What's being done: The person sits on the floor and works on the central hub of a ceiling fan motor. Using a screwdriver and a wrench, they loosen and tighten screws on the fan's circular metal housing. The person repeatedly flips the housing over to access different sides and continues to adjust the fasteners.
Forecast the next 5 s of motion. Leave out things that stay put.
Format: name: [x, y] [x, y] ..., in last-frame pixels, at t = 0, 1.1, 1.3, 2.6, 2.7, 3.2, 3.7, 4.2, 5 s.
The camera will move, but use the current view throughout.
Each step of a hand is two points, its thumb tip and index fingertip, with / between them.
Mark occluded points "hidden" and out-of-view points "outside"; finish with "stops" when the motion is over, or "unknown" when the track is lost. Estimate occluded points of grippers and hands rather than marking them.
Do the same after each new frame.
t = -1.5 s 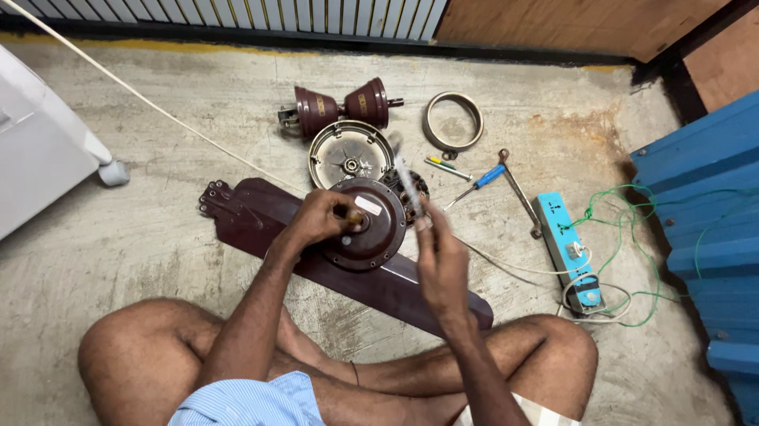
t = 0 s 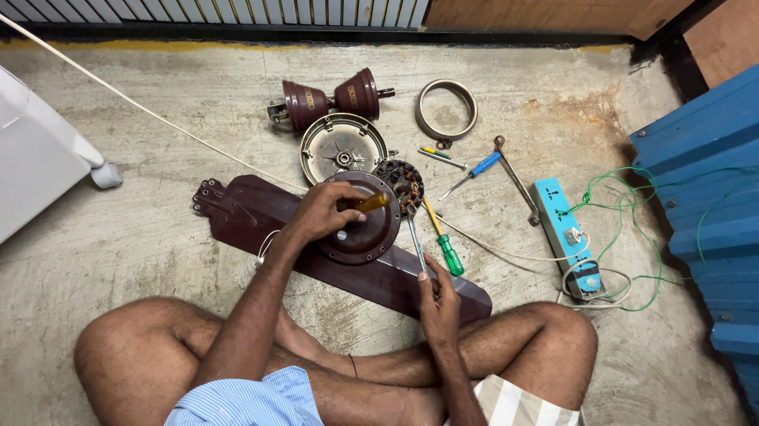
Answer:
maroon round fan motor cover with grey inside: [355, 219] [355, 219] [355, 219] [355, 219] [355, 219] [355, 219] [355, 219] [355, 219] [342, 236]
amber-handled screwdriver: [369, 205] [346, 183] [343, 181] [355, 190] [356, 189] [354, 192] [355, 203] [327, 177] [313, 222]
silver ring wrench: [417, 246] [418, 248] [417, 248] [402, 233] [395, 221] [364, 188] [365, 181] [414, 183] [426, 233]
left hand: [364, 220]/[365, 205] [355, 194]/[355, 173] [353, 189]/[355, 176] [361, 207]/[361, 190] [361, 208]/[359, 195] [359, 211]/[357, 197] [359, 220]/[357, 198] [335, 185]/[339, 175] [330, 228]/[336, 225]
right hand: [421, 275]/[427, 256] [421, 276]/[426, 259] [421, 276]/[426, 259] [407, 261]/[413, 240] [402, 248]/[406, 222] [386, 197]/[376, 172] [382, 200]/[378, 183] [426, 223]/[433, 208] [364, 270]/[378, 264]

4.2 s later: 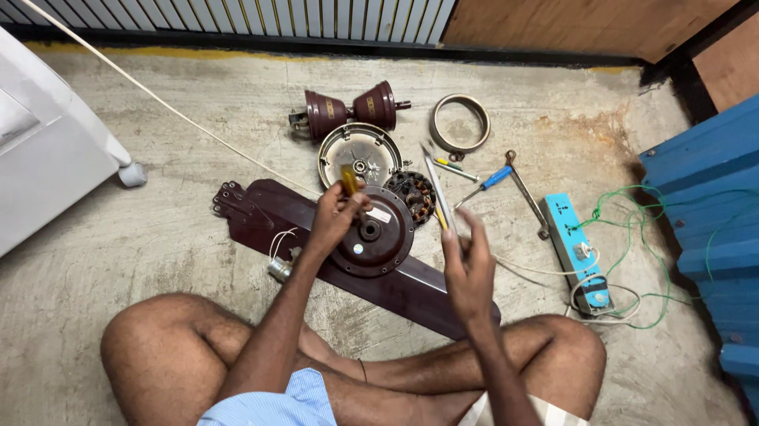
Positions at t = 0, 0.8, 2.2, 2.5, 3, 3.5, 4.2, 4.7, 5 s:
maroon round fan motor cover with grey inside: [370, 231] [363, 243] [383, 255] [387, 256] stops
amber-handled screwdriver: [351, 186] [334, 229] hidden hidden [326, 238] [351, 226] [410, 266] [402, 266] [400, 261]
silver ring wrench: [438, 195] [445, 243] [472, 252] [471, 254] [453, 254] [471, 251] [482, 252] stops
left hand: [359, 194]/[362, 184] [351, 236]/[356, 233] [331, 234]/[353, 229] [337, 231]/[347, 232] [338, 239]/[336, 240] [369, 239]/[364, 223] [358, 236]/[345, 212] [374, 245]/[355, 220] [373, 240]/[363, 234]
right hand: [449, 234]/[454, 220] [384, 277]/[398, 271] [428, 273]/[448, 286] [429, 271]/[448, 286] [424, 269]/[435, 281] [467, 266]/[476, 258] [424, 269]/[425, 276] [408, 269]/[412, 267] [396, 262]/[408, 255]

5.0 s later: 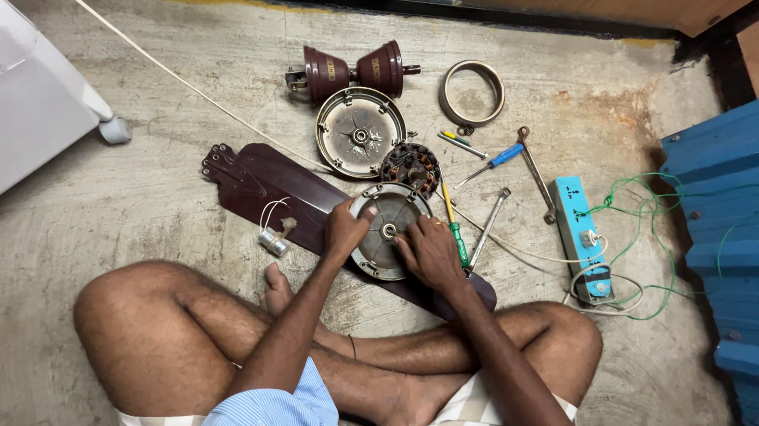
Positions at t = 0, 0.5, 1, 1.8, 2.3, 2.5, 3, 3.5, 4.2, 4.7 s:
maroon round fan motor cover with grey inside: [389, 231] [391, 228] [394, 229] [401, 230] [403, 228] [406, 228] [410, 225] [407, 227] [404, 232] [402, 231]
amber-handled screwdriver: [401, 239] [407, 231] [412, 224] [410, 233] [409, 239] [410, 239] [414, 238] [417, 238] [419, 240] hidden
left hand: [373, 214]/[362, 206] [381, 213]/[366, 206] [382, 213]/[363, 201] [391, 214]/[372, 196] [389, 212]/[370, 197] [389, 208]/[373, 192] [391, 211]/[371, 197] [386, 218]/[382, 203] [386, 222]/[383, 206] [392, 224]/[375, 195]
right hand: [396, 241]/[410, 233] [407, 226]/[423, 204] [432, 193]/[445, 162] [434, 185]/[451, 144] [423, 241]/[444, 218] [380, 226]/[396, 197] [384, 237]/[375, 214] [423, 242]/[421, 233] [426, 249]/[426, 235] [408, 245]/[408, 232]

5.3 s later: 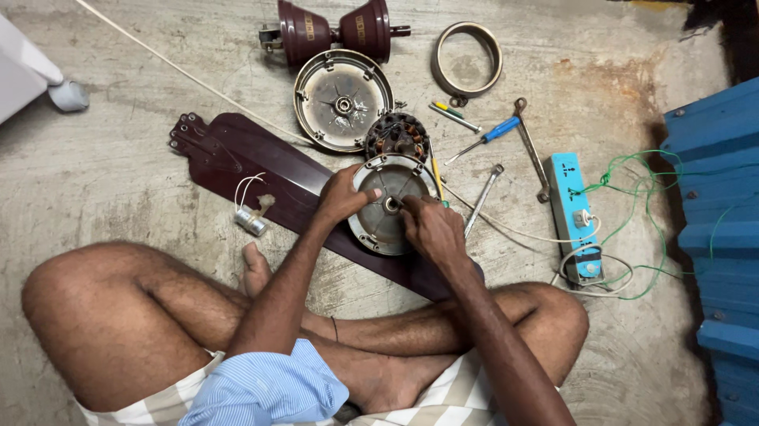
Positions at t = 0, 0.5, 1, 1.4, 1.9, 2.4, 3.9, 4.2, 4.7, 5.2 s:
amber-handled screwdriver: hidden [412, 212] [440, 223] [515, 207] [486, 201] [486, 217] stops
green-handled screwdriver with yellow shaft: [444, 202] [444, 202] [444, 202] [444, 202] [444, 202] [470, 213] [442, 240] [454, 230] [467, 216] [455, 200]
left hand: [383, 194]/[364, 163] [383, 194]/[367, 165] [382, 192]/[370, 170] [382, 192]/[374, 173] [371, 201]/[356, 181] [380, 197]/[353, 168] [375, 194]/[360, 168] [374, 197]/[361, 168] [375, 195]/[349, 150] [406, 214]/[397, 187]
right hand: [406, 211]/[404, 205] [413, 226]/[416, 218] [413, 225]/[413, 216] [479, 213]/[486, 199] [445, 226]/[457, 202] [480, 235]/[488, 227] [462, 261]/[442, 236] [463, 244]/[454, 232] [465, 230]/[466, 219] [448, 209]/[454, 198]

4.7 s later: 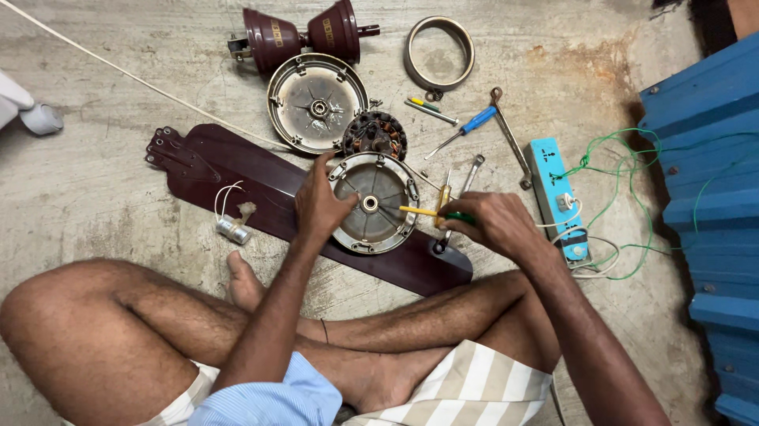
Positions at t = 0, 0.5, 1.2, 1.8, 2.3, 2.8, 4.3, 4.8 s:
maroon round fan motor cover with grey inside: [370, 204] [377, 201] [334, 194] stops
amber-handled screwdriver: [444, 199] [444, 199] [446, 199] [447, 199] [409, 188] hidden [413, 218] [413, 218]
silver ring wrench: [464, 192] [464, 192] [464, 192] [464, 192] [464, 192] [464, 192] [391, 69] [385, 117]
green-handled screwdriver with yellow shaft: [444, 214] [432, 199] [383, 175] [338, 144] [355, 156] [355, 156] [359, 147] [360, 148]
left hand: [356, 199]/[327, 157] [387, 216]/[377, 190] [365, 195]/[373, 188] [346, 181]/[351, 173] [344, 186]/[354, 180] [349, 188]/[355, 182] [353, 177]/[355, 174] [353, 178]/[355, 170]
right hand: [443, 228]/[444, 217] [424, 208]/[430, 197] [371, 154]/[388, 129] [442, 208]/[458, 189] [403, 198]/[412, 171] [366, 153]/[367, 128] [419, 143]/[415, 106] [407, 168]/[408, 133]

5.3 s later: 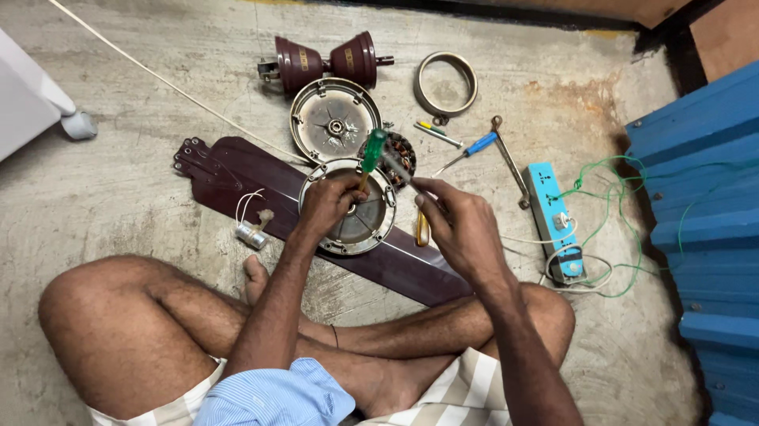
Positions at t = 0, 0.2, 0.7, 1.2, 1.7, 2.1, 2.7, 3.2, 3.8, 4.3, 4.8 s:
amber-handled screwdriver: [422, 225] [422, 225] [422, 225] [422, 225] [422, 225] [422, 225] [422, 225] [422, 225] [428, 220] [379, 232] [369, 225]
silver ring wrench: [401, 172] [438, 123] [459, 115] [414, 164] [424, 164] [439, 154] [416, 171] [465, 228] stops
green-handled screwdriver with yellow shaft: [368, 168] [373, 171] [375, 170] [372, 176] [372, 173] [377, 171] [377, 175] [317, 131] [304, 132] [308, 153] [305, 151]
left hand: [361, 195]/[365, 189] [365, 197]/[367, 189] [366, 196]/[368, 189] [364, 200]/[368, 194] [367, 197]/[368, 188] [368, 197]/[369, 190] [369, 200]/[369, 193] [344, 176]/[341, 174] [306, 181]/[305, 174] [303, 193]/[294, 188] [319, 196]/[300, 180]
right hand: [411, 195]/[410, 171] [448, 186]/[456, 156] [460, 188]/[475, 160] [422, 199]/[423, 168] [437, 208]/[440, 186] [449, 200]/[454, 171] [433, 213]/[433, 185] [463, 244]/[472, 229] [420, 233]/[434, 216] [382, 236]/[386, 226] [373, 230]/[377, 218]

